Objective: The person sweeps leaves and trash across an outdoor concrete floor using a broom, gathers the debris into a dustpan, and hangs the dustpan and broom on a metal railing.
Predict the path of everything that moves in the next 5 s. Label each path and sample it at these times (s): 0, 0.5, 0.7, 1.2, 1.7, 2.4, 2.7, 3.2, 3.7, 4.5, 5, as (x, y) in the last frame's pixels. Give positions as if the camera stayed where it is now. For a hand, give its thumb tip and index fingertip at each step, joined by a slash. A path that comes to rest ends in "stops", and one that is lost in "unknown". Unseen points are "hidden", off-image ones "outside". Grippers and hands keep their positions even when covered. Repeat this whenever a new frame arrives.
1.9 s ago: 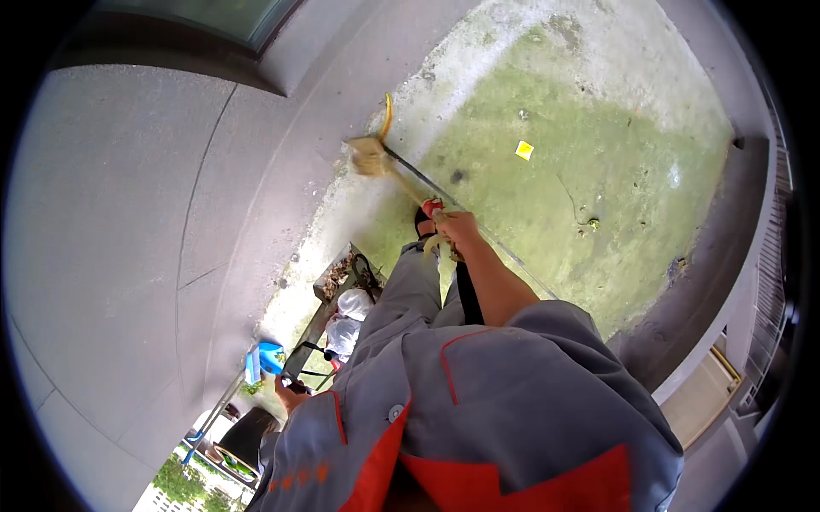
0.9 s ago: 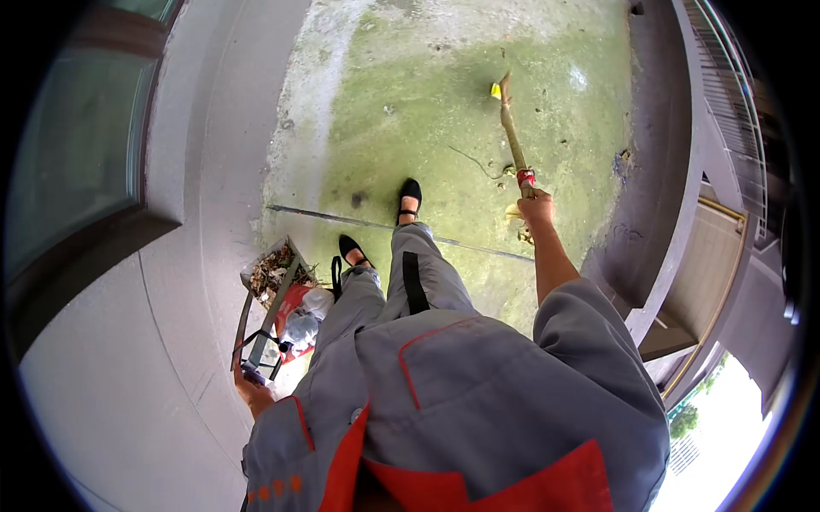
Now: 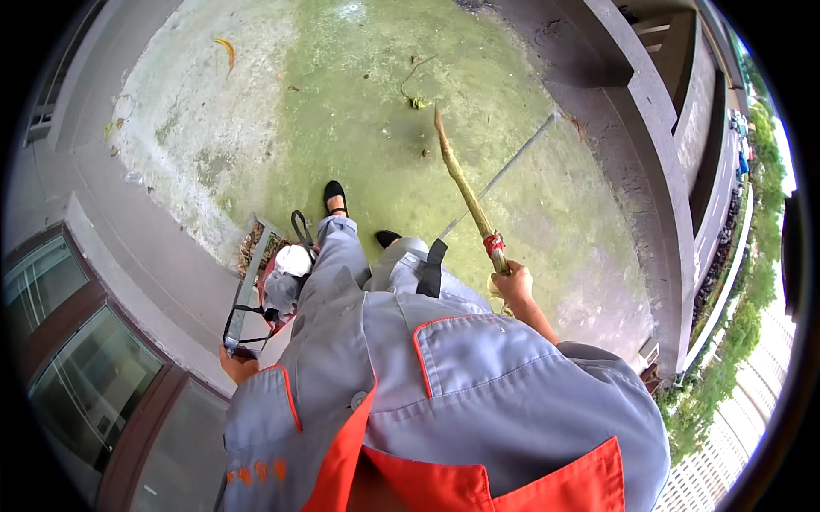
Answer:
straw broom with red band: (469, 197) (360, 84) (433, 79) (506, 22) (669, 110) (714, 149) (679, 83) (707, 133) (641, 8) outside outside
long-handled metal dustpan with red bag: (265, 279) (239, 168) (244, 133) (299, 81) outside outside outside (560, 0) outside outside outside
left hand: (221, 346)/(229, 343) (163, 210)/(178, 218) (161, 164)/(176, 171) (168, 71)/(177, 91) outside outside outside outside outside (217, 0)/(239, 9) (184, 4)/(198, 12)
right hand: (496, 275)/(500, 267) (388, 152)/(396, 143) (443, 158)/(450, 150) (570, 106)/(563, 99) (673, 139)/(670, 143) (715, 169)/(714, 174) (704, 140)/(699, 134) (714, 162)/(712, 164) (691, 74)/(683, 67) outside outside

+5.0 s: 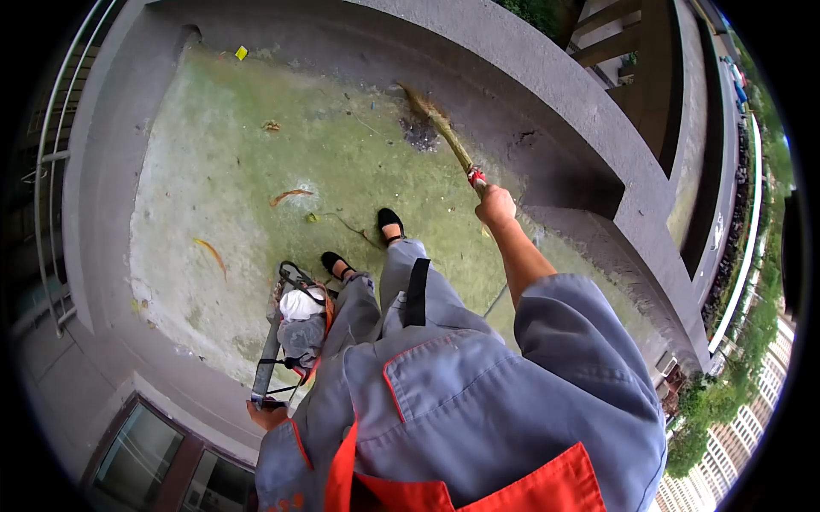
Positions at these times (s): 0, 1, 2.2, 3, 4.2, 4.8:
straw broom with red band: (454, 143) (351, 258) (290, 140) (325, 265) (217, 331) (207, 348)
long-handled metal dustpan with red bag: (290, 329) (266, 318) (309, 374) (454, 366) (417, 399) (395, 404)
left hand: (247, 399)/(258, 401) (210, 374)/(223, 376) (312, 469)/(320, 463) (498, 435)/(504, 425) (481, 459)/(484, 447) (449, 445)/(449, 436)
right hand: (486, 205)/(487, 197) (394, 315)/(397, 302) (344, 150)/(348, 139) (338, 208)/(326, 204) (228, 309)/(227, 301) (222, 340)/(222, 336)

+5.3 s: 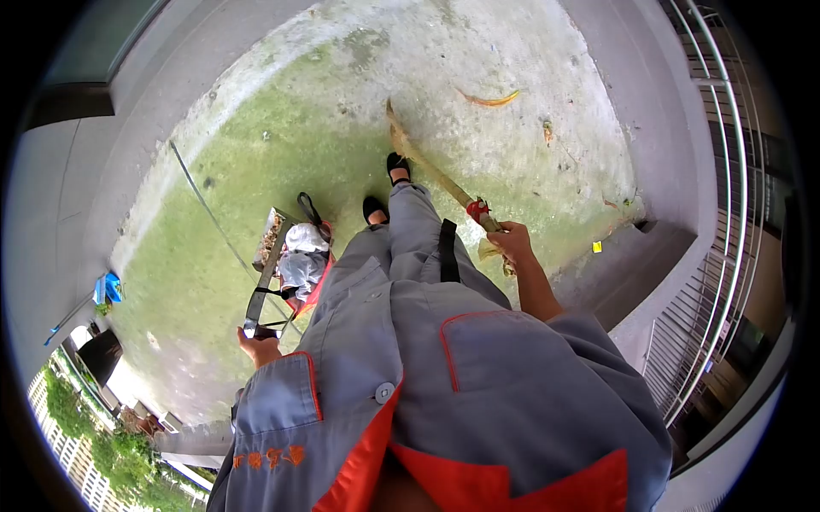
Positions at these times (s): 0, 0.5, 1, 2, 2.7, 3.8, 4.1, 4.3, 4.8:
straw broom with red band: (446, 183) (448, 155) (556, 116) (353, 72) outside outside outside outside outside
long-handled metal dustpan with red bag: (286, 262) (294, 253) (313, 264) (252, 194) (232, 133) (228, 71) (214, 54) (213, 53) (212, 45)
long yellow-orange leaf: (491, 100) (491, 100) (541, 94) (573, 101) stops
left hand: (238, 326)/(250, 327) (225, 335)/(238, 333) (248, 360)/(261, 359) (194, 272)/(209, 272) (165, 203)/(176, 202) (151, 131)/(164, 133) (169, 98)/(178, 103) (173, 95)/(181, 98) (172, 83)/(179, 86)
right hand: (491, 237)/(494, 228) (510, 212)/(510, 203) (567, 182)/(569, 183) (424, 112)/(431, 108) (414, 15)/(421, 15) outside outside outside outside

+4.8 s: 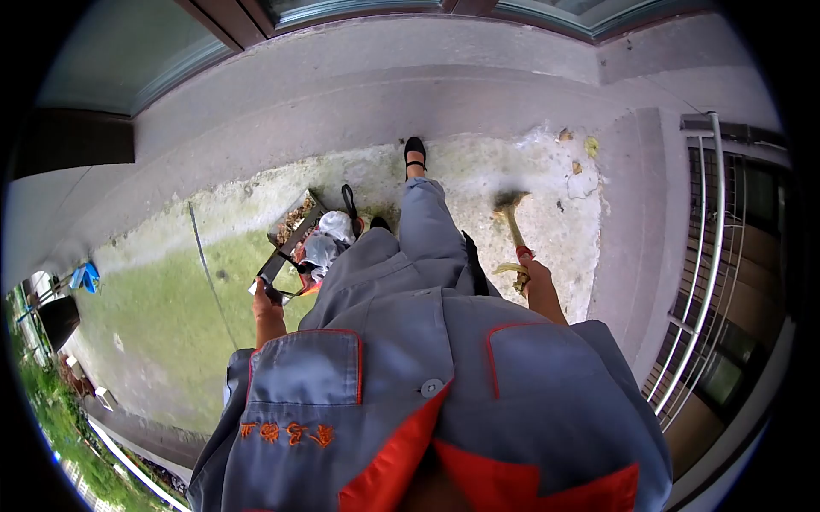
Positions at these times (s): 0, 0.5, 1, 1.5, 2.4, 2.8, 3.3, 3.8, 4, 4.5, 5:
straw broom with red band: (514, 229) (514, 226) (456, 196) (482, 229) (573, 215) (588, 196) (613, 196) (623, 220) (637, 177) (649, 239) (639, 228)
long-handled metal dustpan with red bag: (302, 241) (307, 238) (320, 230) (318, 227) (422, 198) (516, 182) (582, 174) (595, 166) (600, 170) (610, 181) (627, 200)
broad yellow-green leaf: (592, 146) (592, 146) (592, 146) (592, 146) (592, 146) (592, 146) (592, 146) (592, 146) (600, 155) (638, 244) (643, 281)
left hand: (256, 276)/(263, 279) (259, 271)/(266, 276) (263, 260)/(269, 265) (257, 252)/(264, 259) (360, 212)/(356, 217) (478, 178)/(472, 184) (567, 169)/(559, 174) (584, 167)/(575, 166) (593, 167)/(581, 165) (604, 173)/(598, 174) (628, 184)/(623, 185)
right hand: (523, 256)/(523, 262) (522, 283)/(522, 284) (482, 251)/(480, 250) (510, 308)/(516, 298) (558, 253)/(554, 256) (582, 234)/(580, 238) (600, 233)/(595, 235) (604, 238)/(599, 242) (625, 198)/(620, 203) (640, 251)/(633, 253) (630, 250)/(626, 252)

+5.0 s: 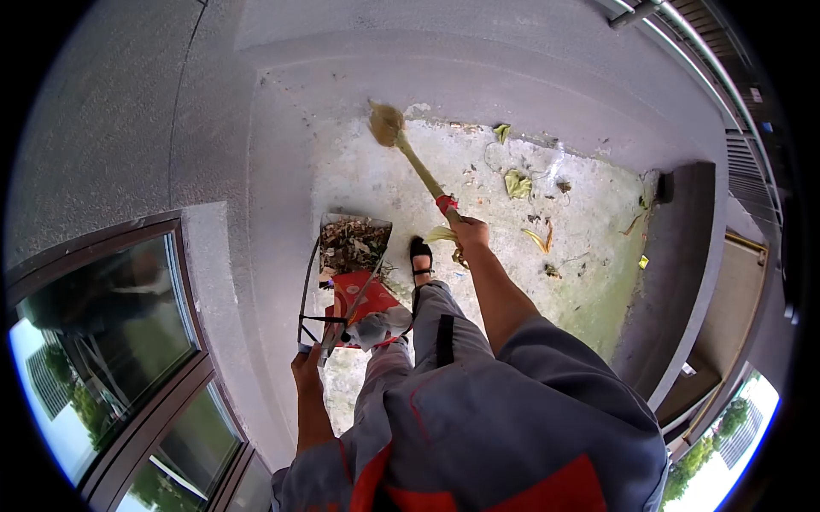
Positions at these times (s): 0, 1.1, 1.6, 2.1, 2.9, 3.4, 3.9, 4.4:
straw broom with red band: (422, 172) (571, 316) (531, 327) (515, 381) (593, 379) (649, 330) (640, 232) (649, 270)
long-handled metal dustpan with red bag: (352, 273) (342, 343) (358, 398) (381, 393) (386, 379) (433, 319) (471, 229) (547, 205)
long yellow-orange leaf: (539, 238) (539, 238) (539, 238) (539, 238) (539, 238) (621, 239) (616, 231) (616, 231)
broad yellow-green leaf: (518, 184) (591, 308) (567, 234) (567, 234) (567, 234) (618, 257) stops
left hand: (316, 345)/(320, 350) (296, 403)/(300, 397) (309, 473)/(310, 469) (330, 468)/(335, 468) (339, 456)/(334, 450) (389, 398)/(388, 390) (444, 277)/(448, 286) (577, 211)/(570, 221)
right hand: (450, 220)/(452, 223) (553, 352)/(556, 350) (545, 360)/(546, 355) (545, 416)/(548, 404) (594, 417)/(598, 409) (637, 371)/(640, 366) (636, 274)/(634, 273) (650, 320)/(650, 316)

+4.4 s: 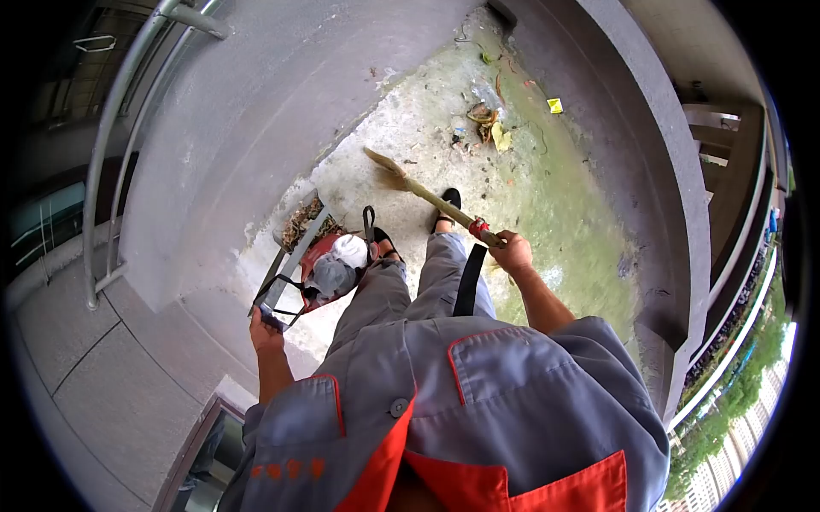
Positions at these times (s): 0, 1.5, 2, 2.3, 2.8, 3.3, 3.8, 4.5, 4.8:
straw broom with red band: (437, 202) (490, 58) (532, 38) (530, 24) outside (522, 3) (514, 20) (534, 40) (583, 104)
long-handled metal dustpan with red bag: (307, 253) (343, 199) (343, 199) (343, 199) hidden hidden hidden hidden hidden
left hand: (253, 307)/(263, 309) (272, 268)/(279, 280) (289, 188)/(295, 204) (282, 140)/(284, 155) outside outside outside outside outside
right hand: (493, 248)/(498, 238) (497, 112)/(502, 116) (539, 80)/(540, 89) (541, 56)/(539, 61) (531, 27)/(532, 39) (531, 29)/(530, 36) (506, 51)/(505, 61) (527, 69)/(522, 73) (575, 160)/(577, 169)

